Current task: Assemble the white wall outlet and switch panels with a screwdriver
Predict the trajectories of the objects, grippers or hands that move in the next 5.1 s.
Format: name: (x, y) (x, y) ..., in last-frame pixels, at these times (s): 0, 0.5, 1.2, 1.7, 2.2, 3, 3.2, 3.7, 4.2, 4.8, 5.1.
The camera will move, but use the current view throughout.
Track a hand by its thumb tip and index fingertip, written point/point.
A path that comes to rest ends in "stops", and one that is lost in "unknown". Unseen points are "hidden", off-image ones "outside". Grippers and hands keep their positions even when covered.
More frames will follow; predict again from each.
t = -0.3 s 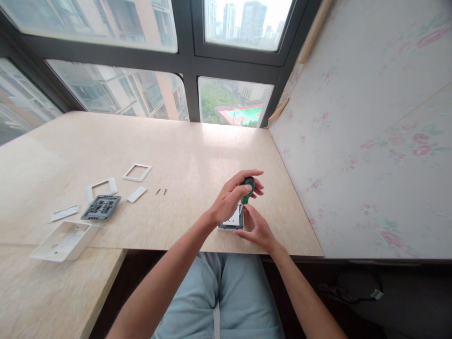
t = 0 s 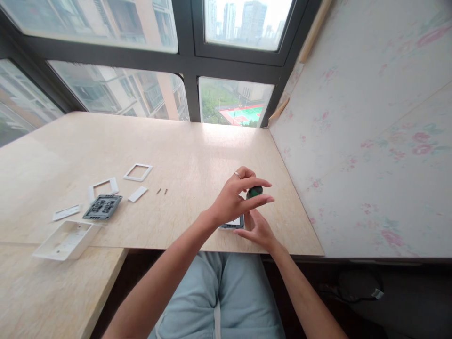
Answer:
green-handled screwdriver: (252, 194) (248, 193) (251, 190) (252, 187) (246, 204) (247, 209) (247, 206) (220, 208) (194, 255) (200, 258) (198, 256)
left hand: (274, 201)/(271, 189) (269, 193)/(274, 191) (269, 183)/(256, 184) (265, 192)/(260, 183) (256, 191)/(257, 192) (266, 203)/(275, 193) (265, 197)/(268, 186) (216, 164)/(219, 162) (214, 215)/(217, 214) (221, 224)/(229, 220) (221, 226)/(229, 222)

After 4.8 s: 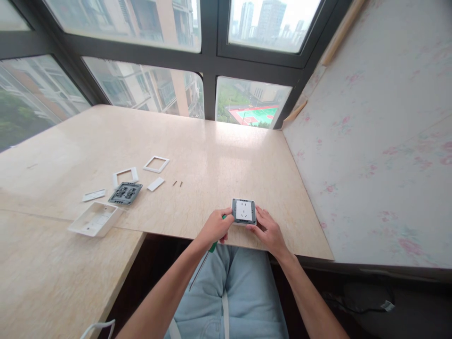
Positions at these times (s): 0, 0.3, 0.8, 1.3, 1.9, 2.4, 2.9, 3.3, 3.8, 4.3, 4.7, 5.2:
green-handled screwdriver: (212, 248) (210, 246) (208, 239) (206, 223) (218, 211) (227, 217) (226, 187) (224, 195) (222, 202) (220, 219) (221, 217) (221, 200)
thin white square cover frame: (156, 164) (156, 164) (156, 164) (156, 164) (156, 164) (156, 164) (156, 164) (156, 164) (156, 164) (153, 167) (158, 168) (175, 158)
left hand: (233, 218)/(241, 215) (234, 220)/(241, 218) (224, 207)/(226, 202) (202, 191)/(199, 194) (212, 181)/(212, 186) (223, 191)/(221, 178) (228, 194)/(229, 182) (223, 195)/(223, 184) (215, 195)/(217, 193) (215, 195)/(216, 193) (215, 196)/(218, 197) (210, 196)/(217, 194)
right hand: (247, 225)/(249, 207) (248, 224)/(249, 206) (251, 222)/(257, 202) (241, 224)/(243, 198) (243, 216)/(247, 194) (245, 214)/(248, 193) (245, 214)/(248, 194) (247, 209)/(249, 192) (167, 173)/(169, 159) (151, 175)/(157, 164) (155, 176)/(159, 163) (175, 170)/(170, 146)

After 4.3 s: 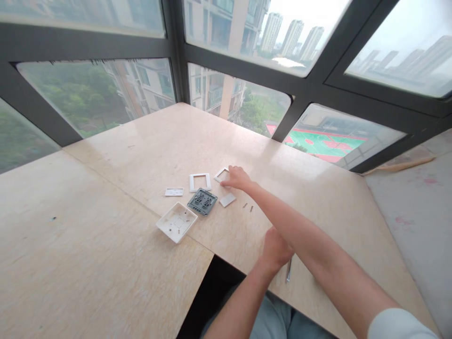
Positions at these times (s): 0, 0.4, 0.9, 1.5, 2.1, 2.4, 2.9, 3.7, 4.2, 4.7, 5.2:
green-handled screwdriver: (290, 266) (289, 263) (294, 242) (298, 235) stops
thin white square cover frame: (224, 176) (228, 179) (260, 179) (362, 263) (343, 266) (341, 266) (340, 265) (336, 264) stops
left hand: (297, 238)/(298, 236) (293, 238)/(298, 240) (286, 234)/(295, 235) (314, 243)/(318, 239) (335, 285)/(343, 248) (326, 277)/(340, 249) (328, 276)/(338, 247) (315, 268)/(333, 248) (311, 265)/(329, 248) (328, 276)/(333, 251) (325, 252)/(323, 256)
right hand: (221, 184)/(227, 174) (225, 187)/(230, 174) (260, 194)/(259, 166) (362, 281)/(356, 239) (342, 284)/(339, 248) (343, 286)/(343, 249) (346, 288)/(347, 249) (346, 288)/(347, 251) (347, 289)/(340, 248) stops

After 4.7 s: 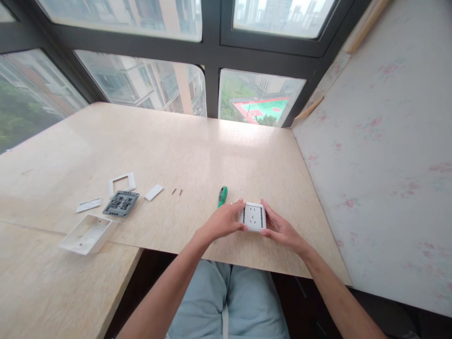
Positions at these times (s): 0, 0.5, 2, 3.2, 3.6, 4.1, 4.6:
white wall outlet in its box: (254, 217) (252, 217) (257, 224) stops
thin white square cover frame: (254, 217) (252, 217) (257, 225) stops
left hand: (244, 228)/(250, 206) (242, 209)/(244, 213) (253, 221)/(247, 207) (249, 223)/(249, 211) (248, 214)/(247, 208) stops
right hand: (261, 230)/(262, 200) (260, 231)/(261, 201) (274, 218)/(266, 207) (270, 215)/(265, 211) (270, 215)/(265, 210) (270, 217)/(265, 211) (269, 219)/(264, 212)

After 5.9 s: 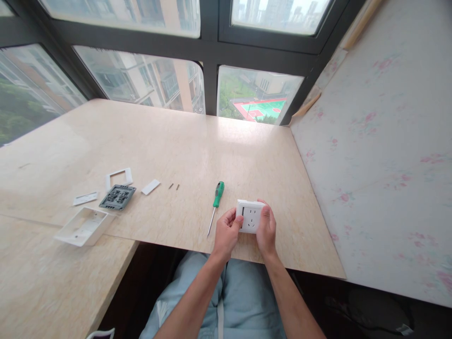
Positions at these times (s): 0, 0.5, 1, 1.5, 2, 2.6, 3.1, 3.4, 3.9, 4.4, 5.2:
white wall outlet in its box: (251, 217) (248, 212) (250, 213) (255, 217) (260, 224) (267, 223) (312, 217) (312, 214) stops
thin white square cover frame: (251, 217) (248, 212) (251, 212) (256, 215) (263, 223) (271, 223) (314, 217) (314, 213) stops
left hand: (247, 214)/(245, 209) (243, 208)/(244, 209) (239, 208)/(244, 211) (250, 230)/(240, 207) (260, 248)/(248, 211) (261, 245)/(252, 216) (247, 237)/(251, 222) (247, 236)/(251, 225) (245, 238)/(252, 229) (244, 243)/(251, 235) (99, 227)/(59, 213)
right hand: (267, 206)/(257, 202) (265, 199)/(254, 198) (248, 226)/(259, 197) (255, 226)/(260, 204) (266, 242)/(266, 209) (264, 240)/(285, 210) (303, 219)/(332, 212) (303, 214)/(336, 211) (300, 224)/(315, 213) (300, 228)/(308, 217) (246, 237)/(249, 225)

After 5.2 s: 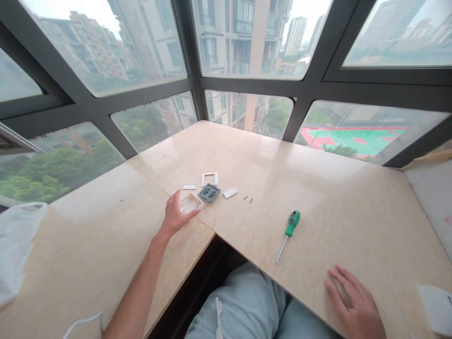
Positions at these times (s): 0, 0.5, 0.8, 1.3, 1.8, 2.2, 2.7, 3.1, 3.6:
green-handled screwdriver: (289, 232) (289, 232) (289, 232) (289, 232) (289, 232) (289, 232) (269, 217) stops
empty white mounting box: (191, 203) (187, 205) (196, 201) (289, 231) (330, 268) (324, 265) (321, 262) stops
left hand: (198, 209)/(182, 190) (192, 214)/(172, 194) (200, 215)/(180, 189) (280, 249)/(279, 203) (315, 283)/(328, 239) (312, 268)/(313, 230) (270, 223)/(276, 214) (266, 222)/(273, 213) (266, 226)/(272, 216)
right hand: (327, 285)/(327, 273) (327, 286)/(327, 274) (327, 284)/(327, 272) (337, 284)/(333, 272) (346, 291)/(348, 270) (337, 288)/(335, 271) (333, 285)/(332, 270) (331, 284)/(330, 269) (332, 288)/(329, 276)

